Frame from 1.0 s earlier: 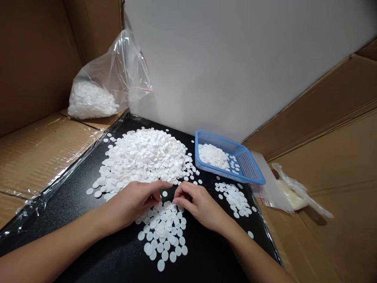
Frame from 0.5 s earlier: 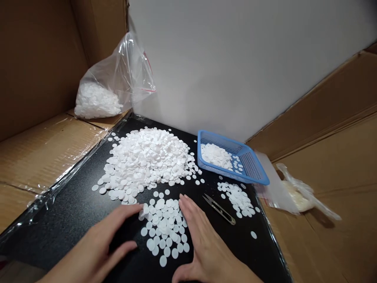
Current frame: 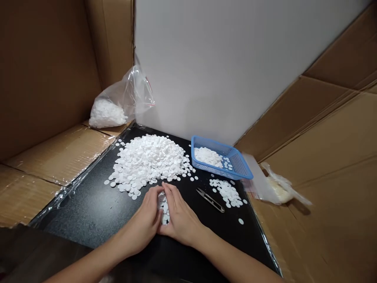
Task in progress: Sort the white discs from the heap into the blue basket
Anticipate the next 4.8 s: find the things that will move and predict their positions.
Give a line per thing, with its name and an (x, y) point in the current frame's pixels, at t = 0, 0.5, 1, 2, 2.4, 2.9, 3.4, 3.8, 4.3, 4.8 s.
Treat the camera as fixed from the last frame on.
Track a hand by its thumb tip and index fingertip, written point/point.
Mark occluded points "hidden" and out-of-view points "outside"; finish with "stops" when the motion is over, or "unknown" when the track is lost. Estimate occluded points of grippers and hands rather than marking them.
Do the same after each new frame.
white disc: hidden hidden hidden hidden hidden hidden hidden hidden (145, 239) (139, 250)
left hand: (160, 211)/(169, 190) (160, 199)/(162, 181) (156, 196)/(157, 180) (170, 217)/(187, 217) (175, 195)/(178, 205) (160, 175)/(163, 165) (157, 185)/(160, 172) (158, 192)/(154, 186) (158, 209)/(161, 205) (159, 210)/(158, 217)
right hand: (154, 226)/(158, 183) (158, 206)/(157, 188) (155, 191)/(155, 189) (209, 142)/(206, 148) (178, 181)/(171, 190) (207, 136)/(209, 146) (163, 182)/(157, 175) (170, 200)/(167, 192) (174, 196)/(172, 198) (173, 197)/(169, 198)

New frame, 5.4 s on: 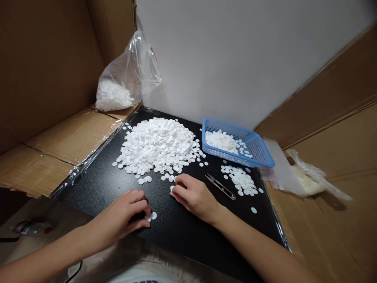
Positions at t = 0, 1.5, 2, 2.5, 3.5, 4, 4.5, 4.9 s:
white disc: (148, 219) (162, 196) stops
left hand: (149, 217)/(149, 219) (163, 182)/(164, 187) (162, 183)/(163, 186) (150, 174)/(154, 178) (165, 177)/(163, 178) (172, 182)/(171, 182) (162, 171)/(167, 177) (166, 174)/(168, 177)
right hand: (172, 192)/(174, 197) (173, 180)/(168, 177) (176, 182)/(177, 185) (183, 174)/(181, 178) (180, 174)/(180, 181) (178, 180)/(178, 186) (182, 178)/(181, 180) (177, 179)/(173, 179)

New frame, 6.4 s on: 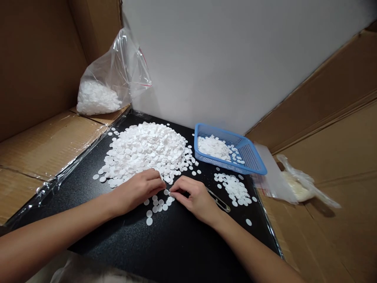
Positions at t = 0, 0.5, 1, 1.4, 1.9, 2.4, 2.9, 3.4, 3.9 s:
left hand: (160, 188)/(164, 194) (150, 182)/(156, 188) (143, 213)/(148, 216) (148, 196)/(153, 199) (148, 184)/(149, 190) (145, 178)/(149, 183) (152, 183)/(149, 188) (154, 187)/(150, 193) (151, 188)/(152, 191)
right hand: (171, 191)/(170, 195) (174, 195)/(173, 200) (170, 201)/(169, 191) (166, 191)/(165, 190) (166, 191)/(172, 196) (164, 186)/(164, 189) (161, 188)/(164, 191) (159, 186)/(160, 184) (162, 193)/(161, 197)

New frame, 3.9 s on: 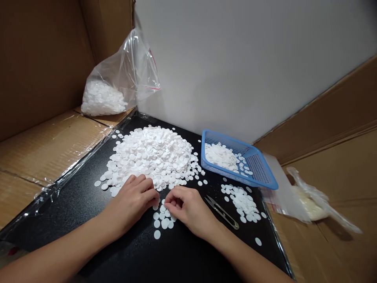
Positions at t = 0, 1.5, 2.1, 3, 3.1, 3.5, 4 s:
left hand: (156, 197)/(157, 200) (165, 201)/(170, 204) (170, 199)/(166, 202) (161, 201)/(166, 205) (159, 200)/(166, 203) (159, 202)/(167, 205) (157, 195)/(167, 196)
right hand: (168, 204)/(167, 209) (174, 186)/(172, 190) (168, 196)/(169, 200) (182, 188)/(184, 197) (179, 190)/(181, 195) stops

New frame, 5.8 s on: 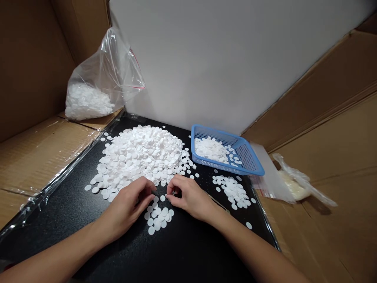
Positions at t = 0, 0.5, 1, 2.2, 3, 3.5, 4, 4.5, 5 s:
left hand: (153, 193)/(154, 195) (150, 194)/(159, 193) (158, 184)/(161, 185) (155, 183)/(159, 187) (153, 192)/(155, 200) (154, 190)/(155, 198) (146, 186)/(161, 190) (155, 188)/(162, 193) (170, 197)/(164, 203)
right hand: (168, 198)/(169, 198) (171, 185)/(171, 182) (172, 194)/(174, 196) (177, 184)/(181, 190) (170, 186)/(172, 187) (173, 185)/(174, 187) (177, 187)/(172, 190) (170, 194)/(176, 192) (163, 192)/(173, 193)

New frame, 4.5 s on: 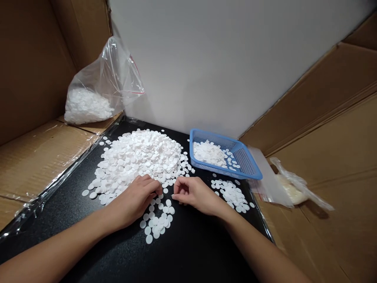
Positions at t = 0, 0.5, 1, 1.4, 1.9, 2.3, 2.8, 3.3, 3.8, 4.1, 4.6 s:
small bunch of white discs: (157, 222) (157, 222) (157, 222) (157, 222) (157, 222) (157, 222) (165, 218) (164, 216) (155, 228) (157, 224) (157, 224)
left hand: (154, 193)/(160, 198) (169, 203)/(162, 208) (167, 192)/(161, 211) (166, 183)/(165, 208) (79, 150)/(82, 174) unknown
right hand: (169, 199)/(175, 197) (162, 198)/(172, 198) (164, 198)/(177, 197) (166, 196)/(176, 197) (171, 197)/(169, 201) (170, 193)/(169, 195) (179, 192)/(174, 195) (172, 208)/(168, 192) (158, 209)/(158, 193) (167, 187)/(164, 189) (170, 194)/(169, 199)

